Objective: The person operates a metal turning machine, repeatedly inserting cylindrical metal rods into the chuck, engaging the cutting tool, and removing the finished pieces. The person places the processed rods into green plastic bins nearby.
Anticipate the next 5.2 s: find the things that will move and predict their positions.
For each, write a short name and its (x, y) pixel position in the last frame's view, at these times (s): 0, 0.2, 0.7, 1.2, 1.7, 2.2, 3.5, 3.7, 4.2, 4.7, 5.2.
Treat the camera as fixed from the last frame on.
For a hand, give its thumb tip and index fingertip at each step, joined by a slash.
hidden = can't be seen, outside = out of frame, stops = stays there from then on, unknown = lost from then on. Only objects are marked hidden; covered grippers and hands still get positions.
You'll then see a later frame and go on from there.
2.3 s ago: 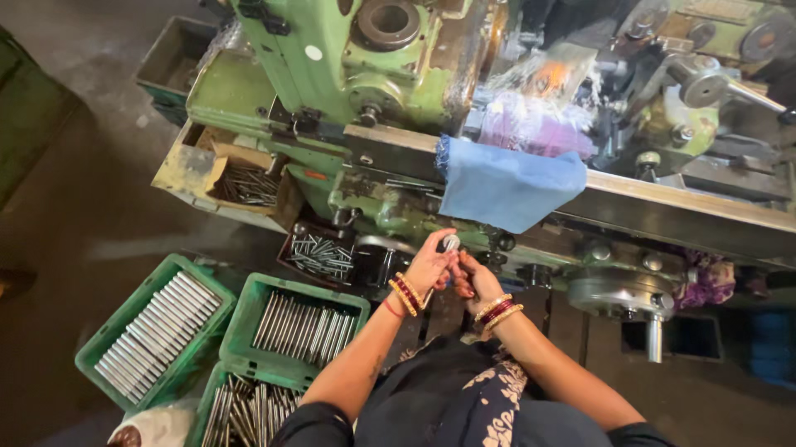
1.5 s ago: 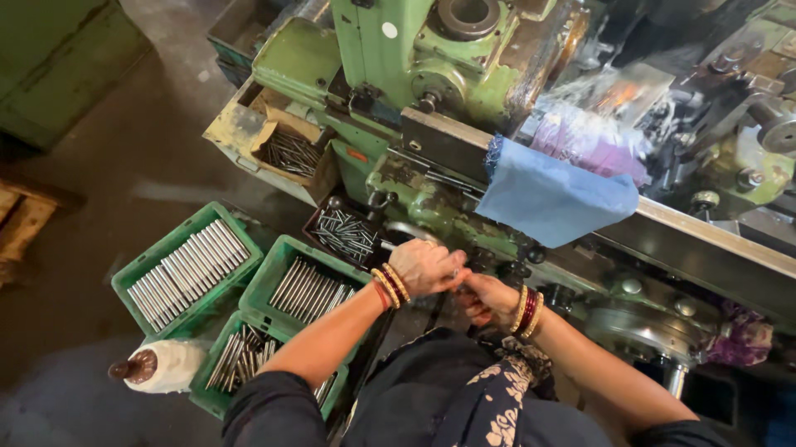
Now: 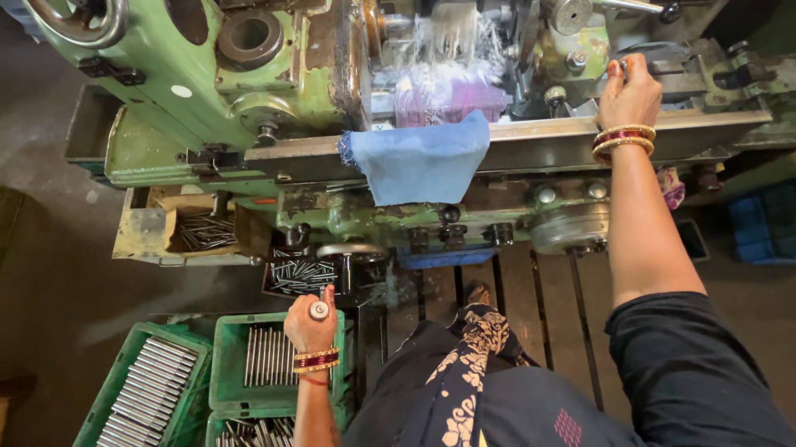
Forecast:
steel rod: (318, 310) (316, 318) (305, 318) (311, 314) (323, 305) (346, 272) (465, 55) (466, 53) (470, 49) (470, 50) (457, 58)
round metal clamp collar: (320, 309) (316, 317) (305, 316) (311, 313) (323, 304) (345, 272) (439, 32) (440, 27) (441, 27) (442, 24) (424, 35)
metal lever with black knob: (632, 6) (632, 6) (632, 6) hidden hidden hidden (618, 23) (622, 19) (621, 23) (623, 25) (613, 44)
left hand: (329, 286)/(319, 312) (325, 293)/(316, 317) (316, 292)/(306, 319) (321, 289)/(311, 316) (336, 283)/(323, 308) (359, 253)/(345, 276) (450, 27)/(455, 34) (450, 21)/(452, 25) (453, 23)/(454, 25) (453, 22)/(459, 28) (434, 25)/(441, 33)
right hand: (615, 63)/(620, 68) (616, 61)/(621, 66) (609, 67)/(617, 68) (606, 67)/(615, 69) (601, 67)/(609, 70) (606, 60)/(614, 63) (659, 29)/(658, 21) (658, 24)/(658, 15) (658, 26)/(658, 19) (658, 28)/(657, 20) (643, 52)/(648, 47)

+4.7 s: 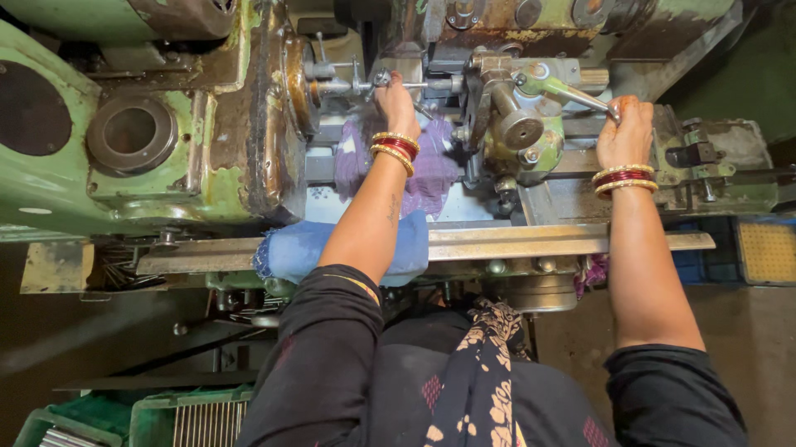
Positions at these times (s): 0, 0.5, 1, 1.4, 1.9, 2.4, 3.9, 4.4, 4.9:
steel rod: (415, 107) (403, 110) (393, 129) (384, 100) (385, 81) (388, 90) hidden hidden hidden
steel rod: (403, 84) (403, 89) (390, 121) (398, 106) (394, 87) hidden (225, 441) (223, 418) hidden
round metal clamp collar: (382, 78) (364, 84) (355, 103) (355, 95) (351, 82) (352, 89) hidden hidden hidden
round metal clamp collar: (358, 86) (361, 92) hidden hidden hidden hidden outside (283, 350) (381, 340)
metal lever with black knob: (581, 98) (568, 112) (574, 106) (572, 106) (580, 91) (573, 116) stops
left hand: (395, 75)/(403, 80) (375, 73)/(385, 79) (366, 96)/(374, 104) (361, 88)/(371, 87) (361, 77)/(368, 78) (423, 117)/(419, 122) (264, 416)/(254, 397) (233, 416)/(227, 405) outside
right hand: (615, 116)/(614, 107) (599, 136)/(604, 129) (608, 116)/(613, 111) (608, 114)/(608, 113) (611, 115)/(611, 93) (643, 258)/(664, 252) (269, 398)/(272, 416) (334, 317)/(338, 315) (429, 318)/(432, 317)

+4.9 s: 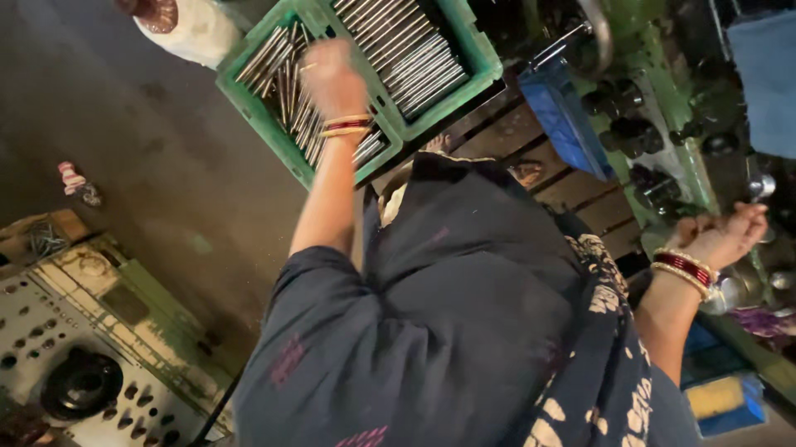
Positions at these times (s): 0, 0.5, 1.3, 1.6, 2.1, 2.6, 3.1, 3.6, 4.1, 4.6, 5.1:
steel rod: hidden hidden outside (730, 170) (717, 162) (701, 152) (571, 125) (532, 124) (528, 126) (531, 129) (520, 124)
round metal clamp collar: (760, 187) (708, 159) (766, 132) (783, 144) (715, 137) (645, 130) (573, 123) (533, 122) (530, 125) (533, 127) (521, 122)
left hand: (339, 68)/(341, 54) (274, 128)/(266, 125) outside (769, 178)/outside (770, 186)/(788, 171) (716, 245)/(702, 233) (623, 123)/(574, 128) (577, 112)/(529, 125) (575, 116)/(526, 127) (574, 120)/(528, 130) (562, 114)/(514, 127)
right hand: (759, 208)/(746, 208) (724, 179)/(703, 187) (777, 156)/(748, 164) (761, 169)/(731, 179) (762, 179)/(737, 193) (635, 201)/(621, 232) outside outside outside outside outside

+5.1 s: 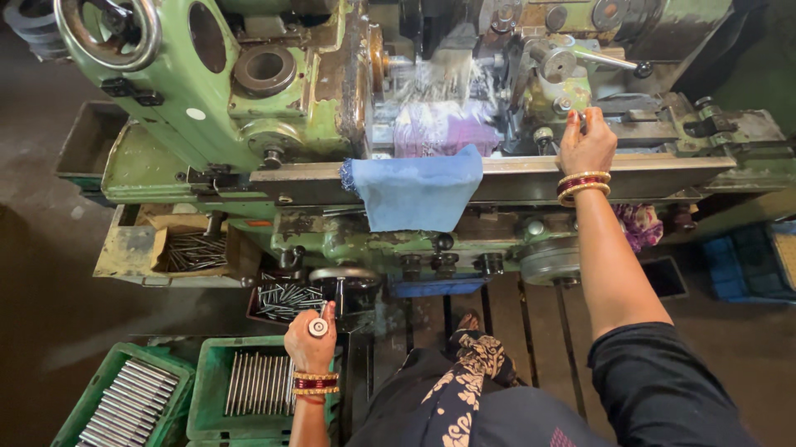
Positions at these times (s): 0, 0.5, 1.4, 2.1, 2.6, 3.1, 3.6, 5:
steel rod: hidden hidden (449, 70) (449, 70) (449, 70) (449, 70) (449, 72) (444, 97)
steel rod: (317, 327) (314, 330) (376, 276) (477, 76) (478, 56) (478, 54) (462, 52) (453, 59)
round metal clamp collar: (317, 325) (314, 328) (375, 277) (451, 47) (450, 39) (449, 38) (431, 40) (425, 61)
metal lever with black knob: (609, 61) (609, 61) (609, 61) (619, 27) (610, 37) (609, 40) (599, 51) (612, 43)
left hand: (331, 304)/(317, 330) (328, 305)/(316, 331) (389, 270)/(369, 289) (450, 59)/(452, 64) (445, 62)/(446, 64) (446, 61)/(447, 63) (432, 60)/(439, 69) (415, 73)/(423, 77)
right hand: (573, 112)/(580, 119) (574, 116)/(581, 121) (563, 123)/(572, 126) (648, 54)/(643, 44) (636, 68)/(632, 68) (638, 73)/(634, 70) (625, 88)/(628, 90) (637, 77)/(635, 68)

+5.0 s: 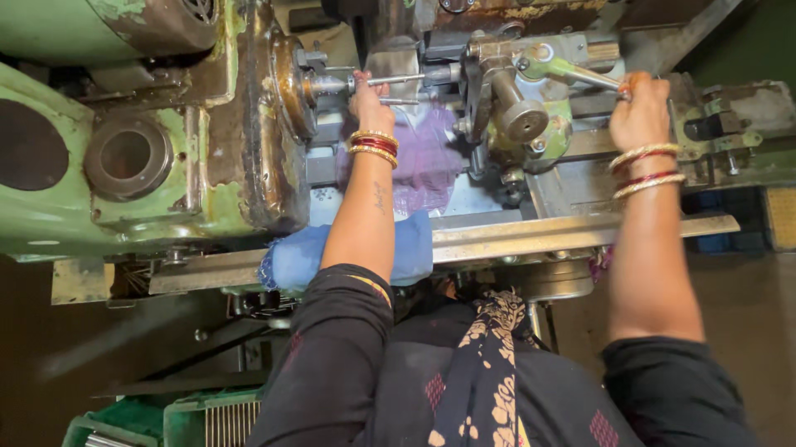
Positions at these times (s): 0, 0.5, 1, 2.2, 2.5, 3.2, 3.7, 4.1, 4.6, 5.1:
steel rod: (393, 102) hidden hidden (269, 404) (273, 413) hidden hidden hidden hidden hidden
steel rod: (389, 79) (372, 85) (372, 85) hidden hidden hidden hidden hidden hidden hidden
steel rod: hidden hidden hidden hidden hidden hidden hidden outside outside (340, 416)
round metal clamp collar: hidden hidden (229, 224) (289, 383) (307, 421) (374, 353) (411, 337) (405, 334) (385, 345) (351, 377)
round metal clamp collar: (353, 83) (338, 89) (338, 89) hidden hidden hidden hidden hidden hidden hidden
small metal key wrench: hidden hidden hidden hidden hidden hidden hidden hidden (401, 340) (366, 363)
left hand: (353, 74)/(365, 77) (418, 109)/(405, 108) (256, 238)/(219, 221) (301, 381)/(284, 370) (305, 405)/(299, 397) (235, 438)/(222, 425) outside outside outside (346, 391)/(350, 359)
right hand: (625, 100)/(624, 86) (647, 228)/(656, 221) (565, 275)/(577, 267) (313, 358)/(316, 370) (317, 399)/(320, 408) (403, 341)/(401, 346) (436, 334)/(434, 338) (428, 331)/(426, 334) (407, 341)/(405, 347) (375, 361)/(371, 372)

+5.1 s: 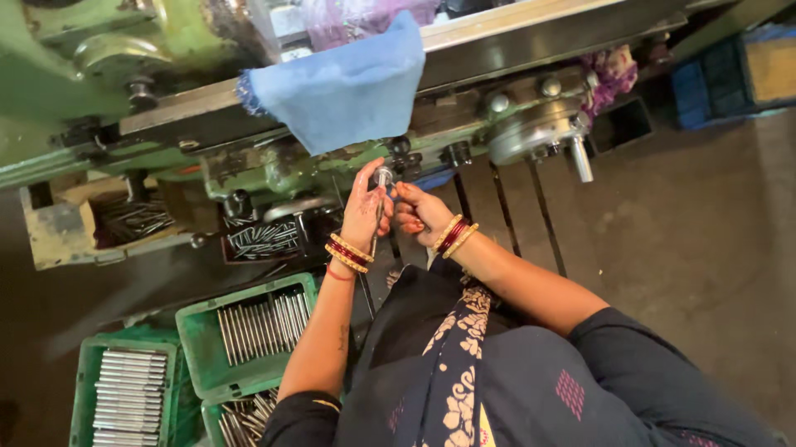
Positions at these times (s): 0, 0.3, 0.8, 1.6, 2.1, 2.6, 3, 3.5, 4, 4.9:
steel rod: (378, 216) (381, 218) (335, 223) (301, 226) (295, 273) (306, 257) (307, 278) (310, 277) (319, 268) outside
round metal clamp collar: (383, 178) (381, 179) (364, 209) (366, 257) (295, 272) (306, 256) (307, 277) (310, 275) (319, 267) outside
small metal key wrench: (394, 186) (396, 180) hidden hidden hidden (480, 167) (475, 182) (462, 171) (461, 169) hidden
left hand: (381, 185)/(379, 159) (382, 190)/(378, 173) (381, 210)/(380, 201) (375, 229)/(358, 243) (314, 249)/(303, 272) (320, 230)/(309, 256) (321, 250)/(309, 279) (325, 249)/(310, 279) (333, 241)/(318, 268) outside
right hand: (403, 183)/(400, 195) (401, 178)/(401, 184) (383, 202)/(390, 211) (370, 234)/(384, 253) (484, 183)/(479, 181) (472, 169)/(468, 173) (467, 183)/(462, 189) (455, 176)/(449, 182) (454, 173)/(449, 178) outside

